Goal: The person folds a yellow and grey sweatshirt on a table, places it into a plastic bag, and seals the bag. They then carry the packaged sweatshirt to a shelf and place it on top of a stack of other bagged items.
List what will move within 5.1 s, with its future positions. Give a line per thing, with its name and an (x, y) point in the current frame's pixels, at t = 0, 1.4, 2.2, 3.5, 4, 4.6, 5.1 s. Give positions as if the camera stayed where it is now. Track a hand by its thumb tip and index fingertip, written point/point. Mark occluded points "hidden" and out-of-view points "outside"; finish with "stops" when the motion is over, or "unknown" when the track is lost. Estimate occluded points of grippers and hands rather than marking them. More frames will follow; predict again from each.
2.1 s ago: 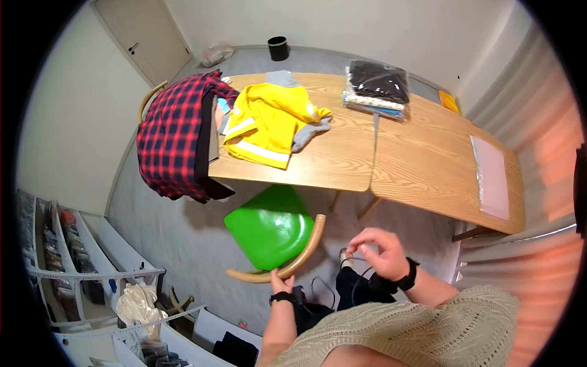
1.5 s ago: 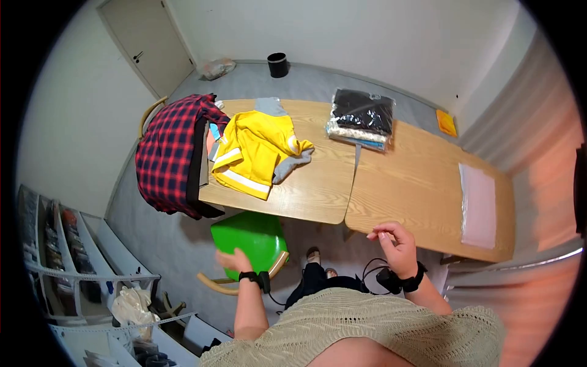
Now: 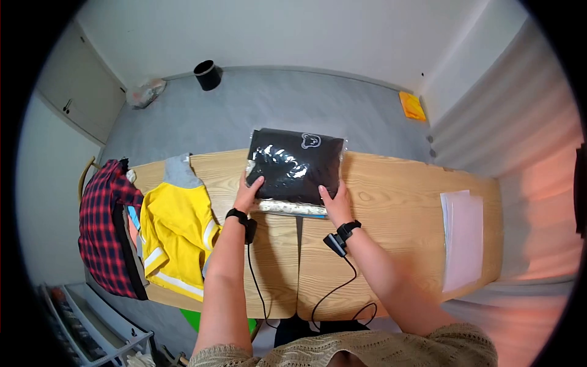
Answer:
green chair with wooden backrest: (216, 321) (216, 321) (216, 321) (203, 334) (234, 358) outside outside
stack of bagged clothes: (295, 170) (411, 194) stops
yellow and grey sweatshirt: (179, 229) (179, 229) (184, 230) (258, 250) (257, 254) (258, 256) (258, 260)
left hand: (262, 174)/(251, 167) (389, 203)/(374, 190) (204, 278)/(184, 270) (235, 355)/(223, 349) outside outside (189, 291)/(179, 273)
right hand: (320, 186)/(341, 177) (436, 208)/(438, 202) (316, 250)/(315, 240) (320, 284)/(330, 278) (320, 287)/(331, 281) (315, 288)/(326, 280) (320, 290)/(319, 284)

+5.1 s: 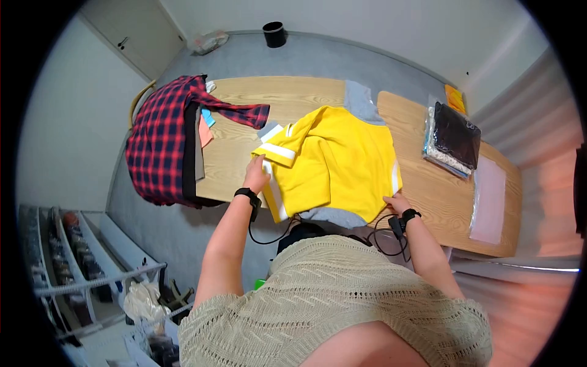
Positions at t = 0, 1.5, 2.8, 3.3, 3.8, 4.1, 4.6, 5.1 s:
yellow and grey sweatshirt: (333, 163) (279, 123) (291, 139) (292, 148) (280, 136) (267, 131) (286, 142) (289, 139)
left hand: (269, 171)/(266, 152) (243, 169)/(248, 161) (231, 191)/(235, 189) (231, 191)/(235, 188) (226, 183)/(227, 178) (220, 184)/(223, 179) (219, 159)/(220, 153) (222, 172)/(219, 172)
right hand: (383, 194)/(381, 191) (344, 168)/(343, 170) (376, 142)/(379, 139) (351, 231)/(348, 230) (401, 217)/(399, 212) (413, 192)/(409, 190) (391, 127)/(388, 124) (354, 179)/(359, 178)

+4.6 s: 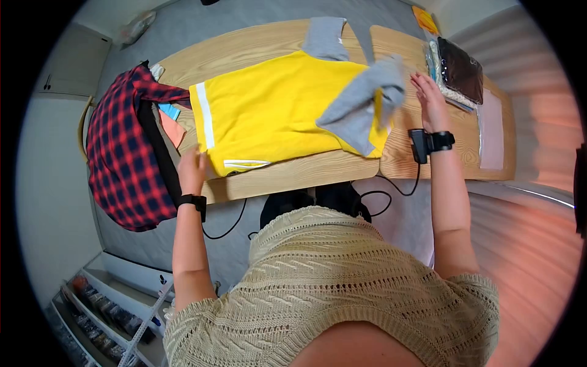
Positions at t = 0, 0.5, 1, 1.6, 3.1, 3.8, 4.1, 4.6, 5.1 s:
yellow and grey sweatshirt: (289, 112) (292, 110) (293, 118) (283, 117) (310, 103) (340, 107) (329, 102) (323, 105) (294, 115)
left hand: (206, 158)/(204, 150) (212, 169)/(208, 169) (202, 171)/(196, 169) (208, 164)/(206, 159) (361, 102)/(372, 91) (337, 16)/(332, 15) (227, 4)/(224, 6) (208, 11)/(221, 4) (202, 164)/(202, 165)
right hand: (425, 80)/(417, 75) (372, 133)/(375, 129) (375, 145)/(382, 143) (352, 116)/(353, 115) (382, 150)/(388, 152) (385, 152)/(389, 153) (388, 149)/(393, 150) (386, 149)/(392, 151) (386, 149)/(390, 143)

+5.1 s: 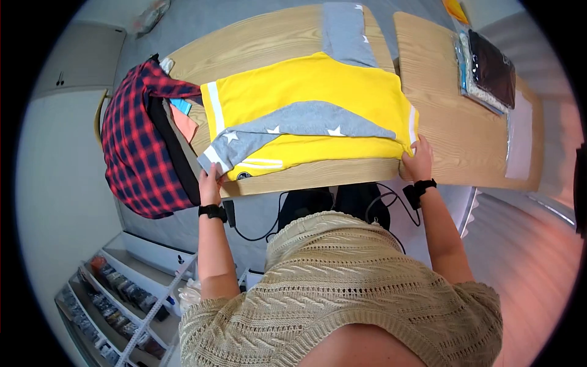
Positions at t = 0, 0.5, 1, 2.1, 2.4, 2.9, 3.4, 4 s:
yellow and grey sweatshirt: (307, 112) (299, 112) (298, 113) (292, 115) (295, 115) (293, 114) (297, 115) (303, 115)
left hand: (213, 161)/(214, 160) (202, 146)/(199, 143) (196, 164)/(204, 163) (224, 163)/(218, 152) (223, 161)/(217, 148) (206, 149)/(205, 147) (213, 166)/(215, 167) (223, 149)/(214, 134)
right hand: (407, 152)/(412, 146) (379, 121)/(371, 106) (392, 145)/(387, 130) (365, 133)/(360, 111) (361, 128)/(366, 120) (367, 125)/(358, 108) (384, 144)/(372, 131) (413, 141)/(410, 129)

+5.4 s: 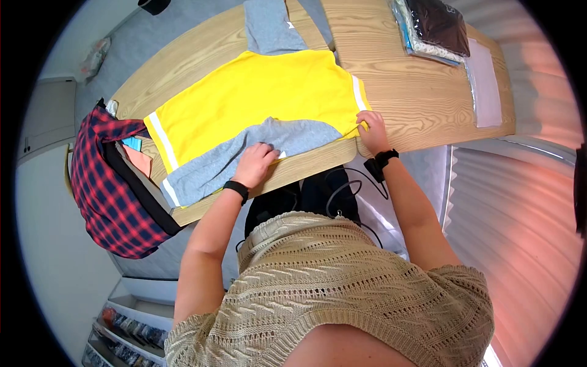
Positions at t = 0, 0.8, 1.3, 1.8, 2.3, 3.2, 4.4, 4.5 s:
yellow and grey sweatshirt: (260, 112) (252, 111) (242, 116) (241, 117) (239, 119) (241, 119) (235, 118) (235, 118)
left hand: (270, 158)/(277, 150) (271, 143)/(275, 120) (206, 169)/(203, 157) (177, 172)/(176, 167) (158, 172)/(159, 169) (158, 198)/(158, 196) (197, 184)/(190, 167) (197, 185)/(190, 168)
right hand: (359, 123)/(359, 119) (325, 134)/(315, 118) unknown

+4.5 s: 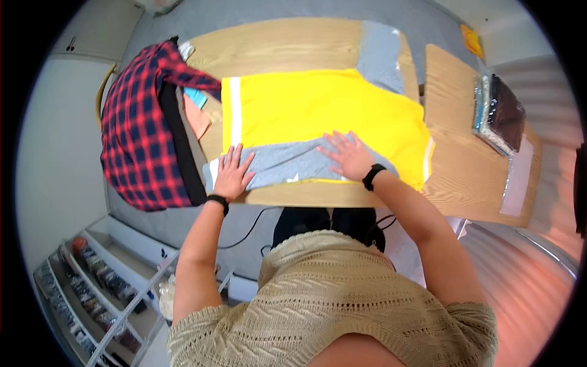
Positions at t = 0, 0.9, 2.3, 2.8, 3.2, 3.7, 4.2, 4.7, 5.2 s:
yellow and grey sweatshirt: (323, 126) (321, 125) (335, 141) (344, 143) (342, 144) (342, 144) (356, 150) (358, 150) (347, 150)
left hand: (252, 171)/(252, 151) (244, 82)/(247, 80) (244, 141)/(253, 130) (376, 162)/(400, 166) (381, 160)/(389, 159) (367, 178)/(371, 176) (352, 290)/(342, 292) (350, 287)/(336, 289) (320, 266)/(305, 260)
right hand: (332, 165)/(318, 146) (405, 69)/(406, 74) (397, 150)/(376, 138) (380, 190)/(361, 186) (429, 144)/(427, 135) (425, 128)/(424, 122) (426, 125)/(427, 114) (426, 126)/(425, 120) (420, 133)/(417, 129)

